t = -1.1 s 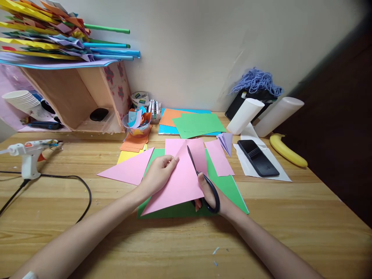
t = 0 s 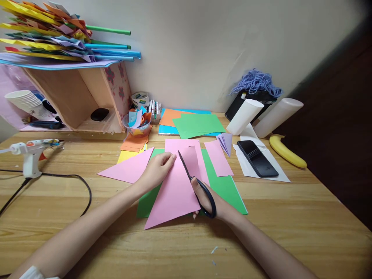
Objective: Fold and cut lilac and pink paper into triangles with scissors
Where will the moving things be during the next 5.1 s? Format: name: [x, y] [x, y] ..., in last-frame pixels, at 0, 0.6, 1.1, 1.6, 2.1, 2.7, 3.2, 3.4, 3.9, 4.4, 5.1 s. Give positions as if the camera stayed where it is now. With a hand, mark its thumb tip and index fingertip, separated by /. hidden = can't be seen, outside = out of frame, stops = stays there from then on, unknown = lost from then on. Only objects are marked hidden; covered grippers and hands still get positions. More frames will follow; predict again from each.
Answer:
black scissors: [195, 184] [192, 184] [194, 177] [224, 147] [281, 132] [234, 150] [229, 150] [219, 149] stops
folded pink paper triangle: [174, 194] [172, 192] [169, 189] [127, 166] stops
pink paper offcut strip: hidden [195, 165] [195, 165] [195, 165] [225, 161] [215, 150] stops
pink paper sheet: [173, 146] [173, 146] [173, 146] [173, 146] [173, 146] [196, 164] [193, 163] [192, 159] [193, 169] [190, 159] [185, 185]
left hand: [190, 159]/[185, 170] [190, 159]/[183, 170] [185, 155]/[178, 166] [189, 157]/[186, 150] [225, 152]/[213, 150] [195, 191]/[190, 176] [184, 174]/[186, 179] [184, 171]/[187, 174] [177, 174]/[182, 175] [177, 167]/[167, 154] [175, 169]/[172, 157]
right hand: [204, 182]/[200, 204] [200, 185]/[200, 201] [203, 179]/[204, 190] [227, 158]/[231, 164] [247, 147]/[245, 157] [230, 163]/[233, 162] [230, 163]/[232, 160] [229, 159]/[226, 157] [235, 153]/[219, 156] [227, 158]/[223, 152] [220, 168]/[221, 169]

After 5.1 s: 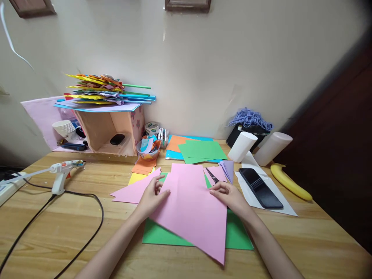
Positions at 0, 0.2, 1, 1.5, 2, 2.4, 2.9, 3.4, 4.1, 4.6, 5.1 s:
pink paper sheet: [192, 209] [199, 204] [198, 206] [193, 208] [193, 211] [191, 212] [191, 213] stops
left hand: [182, 193]/[179, 181] [186, 200]/[189, 192] [192, 213]/[195, 195] [188, 204]/[188, 184] [187, 207]/[194, 190] [188, 210]/[192, 188] [188, 210]/[191, 189] [197, 214]/[194, 192] [200, 211]/[197, 186] [199, 209]/[195, 185] [194, 203]/[190, 178]
right hand: [223, 195]/[225, 196] [233, 195]/[234, 194] [223, 199]/[224, 197] [222, 205]/[205, 194] [217, 211]/[202, 200] [213, 214]/[200, 203] [213, 215]/[200, 204] stops

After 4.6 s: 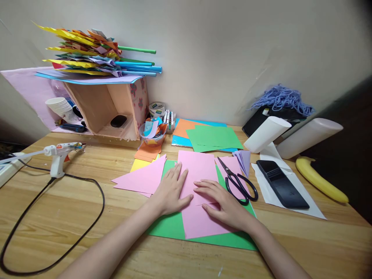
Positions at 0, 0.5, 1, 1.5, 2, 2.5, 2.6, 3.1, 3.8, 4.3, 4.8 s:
pink paper sheet: [199, 205] [199, 203] [198, 195] [193, 194] [193, 194] [197, 205] [196, 205] [198, 214] [197, 221] [197, 225] [195, 208]
left hand: [206, 200]/[203, 174] [201, 193]/[197, 166] [203, 188]/[199, 196] [198, 184]/[194, 194] [197, 182]/[190, 192] [205, 192]/[194, 202] [205, 192]/[194, 202] [206, 196]/[196, 206] [209, 201]/[194, 208] [210, 204]/[194, 208] [205, 195]/[193, 202]

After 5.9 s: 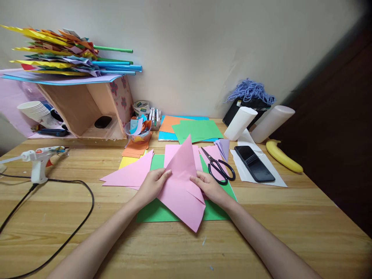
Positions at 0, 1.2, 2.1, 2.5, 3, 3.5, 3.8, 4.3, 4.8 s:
pink paper sheet: [183, 185] [177, 178] [201, 156] [189, 160] [182, 157] [189, 162] [188, 161] [178, 156] [181, 167]
left hand: [185, 175]/[182, 185] [180, 168]/[177, 178] [201, 187]/[202, 200] [199, 186]/[195, 198] [191, 181]/[187, 192] [195, 188]/[192, 195] [190, 183]/[187, 194] [182, 177]/[179, 187] [180, 181]/[171, 191]
right hand: [202, 182]/[201, 185] [202, 197]/[204, 198] [213, 174]/[211, 185] [205, 175]/[204, 185] [230, 158]/[228, 162] [196, 190]/[194, 195] [208, 179]/[207, 183] [230, 161]/[231, 164] [217, 174]/[216, 170]

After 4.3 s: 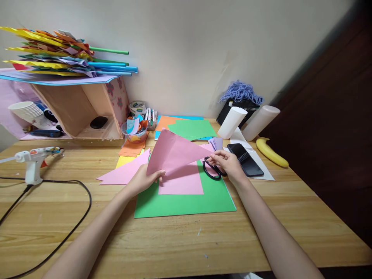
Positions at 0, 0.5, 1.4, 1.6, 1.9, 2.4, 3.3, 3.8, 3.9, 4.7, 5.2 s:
black scissors: [211, 164] [211, 164] [211, 164] [209, 162] [207, 161] [183, 179] [186, 178] stops
pink paper sheet: [174, 154] [178, 165] [168, 159] [160, 162] [162, 146] [157, 137] [170, 148] [169, 147] [169, 147] [169, 147] [172, 149]
left hand: [179, 174]/[176, 184] [177, 178]/[168, 188] [182, 175]/[182, 177] [173, 173]/[173, 172] [164, 163]/[163, 168] [161, 157]/[160, 165] [171, 163]/[165, 173] [170, 162]/[166, 173] [170, 162]/[166, 172] [170, 163]/[166, 172] [174, 165]/[170, 173]
right hand: [224, 158]/[225, 161] [212, 171]/[211, 167] [205, 175]/[203, 174] [223, 169]/[225, 166] [221, 170]/[224, 166] [215, 178]/[197, 191] [214, 178]/[197, 191] [208, 180]/[199, 191] [206, 181]/[200, 191] [204, 182]/[200, 190] [209, 179]/[199, 192]

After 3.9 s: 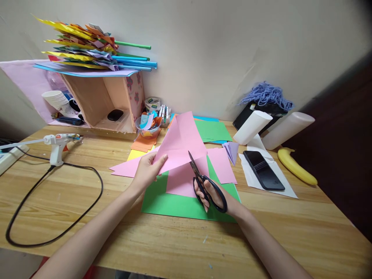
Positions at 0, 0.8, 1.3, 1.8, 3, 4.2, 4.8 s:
pink paper sheet: [182, 144] [182, 144] [185, 146] [184, 147] [188, 152] [183, 167] [182, 168]
left hand: [182, 159]/[176, 169] [182, 160]/[176, 169] [186, 163]/[181, 171] [186, 163]/[180, 170] [190, 167]/[183, 174] [184, 164]/[176, 175] [185, 166]/[177, 176]
right hand: [218, 184]/[210, 193] [216, 185]/[209, 193] [222, 182]/[209, 194] [215, 182]/[211, 192] [214, 181]/[212, 192] [221, 185]/[207, 202] [210, 187]/[207, 200]

